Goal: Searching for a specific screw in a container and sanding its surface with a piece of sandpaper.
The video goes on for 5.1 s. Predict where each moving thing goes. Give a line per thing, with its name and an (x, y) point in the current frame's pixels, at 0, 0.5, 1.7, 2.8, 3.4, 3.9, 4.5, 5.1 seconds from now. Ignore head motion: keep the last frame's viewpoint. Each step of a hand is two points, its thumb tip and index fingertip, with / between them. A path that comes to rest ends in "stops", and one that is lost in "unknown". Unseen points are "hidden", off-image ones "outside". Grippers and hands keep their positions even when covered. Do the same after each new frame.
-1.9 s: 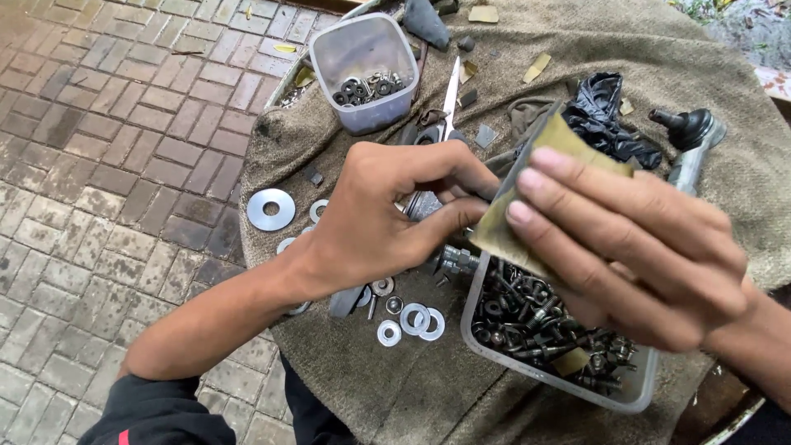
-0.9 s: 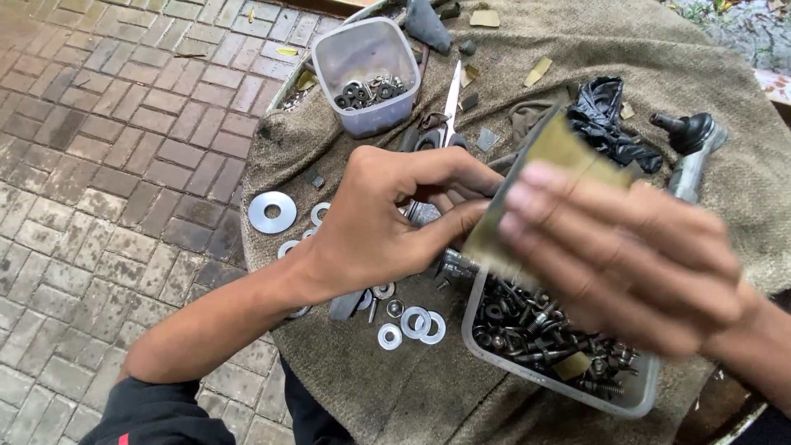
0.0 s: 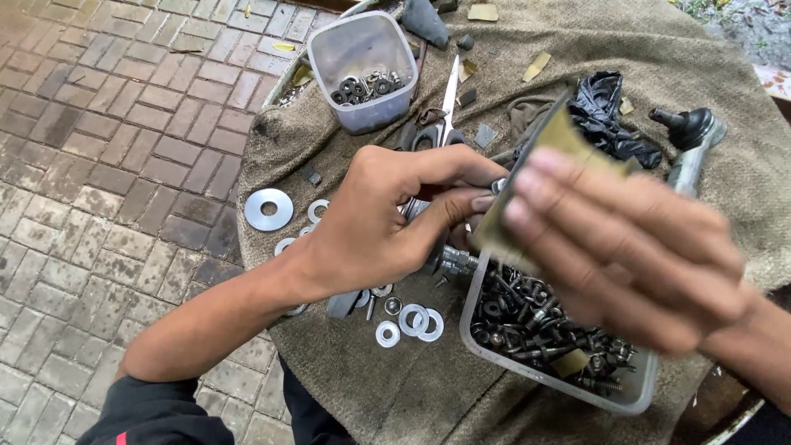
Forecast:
yellow-backed folded sandpaper: (546, 185) (558, 178) (525, 221) (526, 220) (538, 196) (528, 219) (546, 189) (562, 182)
left hand: (479, 205)/(507, 189) (484, 201)/(511, 195) (486, 210)/(496, 201) (488, 209)/(497, 201) (489, 210)/(501, 199) (485, 211)/(502, 200) (480, 209)/(505, 195) (491, 205)/(508, 194)
right hand: (499, 230)/(513, 217) (528, 220)/(523, 210) (500, 268)/(486, 281) (496, 263)/(485, 278) (509, 236)/(505, 246) (498, 262)/(494, 275) (518, 228)/(516, 226) (557, 256)/(525, 197)

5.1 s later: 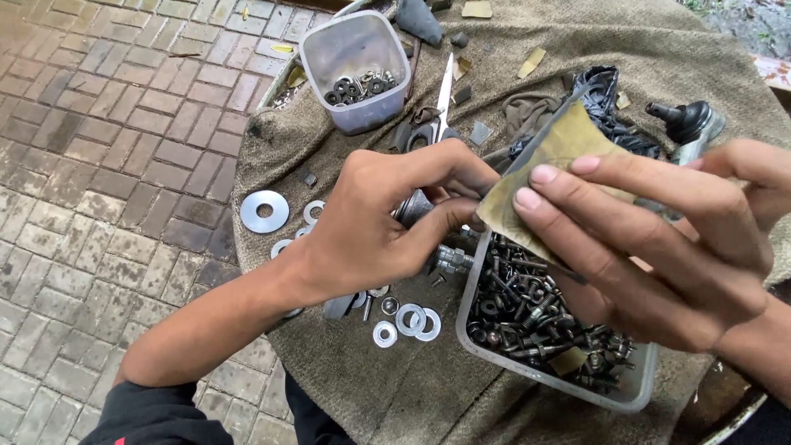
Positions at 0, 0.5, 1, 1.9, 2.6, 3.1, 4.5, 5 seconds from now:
yellow-backed folded sandpaper: (554, 179) (534, 195) (520, 224) (538, 186) (556, 131) (524, 159) (509, 197) (513, 194)
left hand: (484, 204)/(501, 192) (478, 208)/(499, 196) (475, 210)/(499, 202) (471, 204)/(495, 192) (486, 192)/(501, 183) (472, 197)/(495, 183) stops
right hand: (550, 255)/(517, 195) (497, 229)/(504, 225) (491, 270)/(493, 270) (529, 221)/(508, 208) (571, 155)/(560, 121) (504, 210)/(496, 201) (493, 267)/(484, 248) (499, 252)/(485, 237)

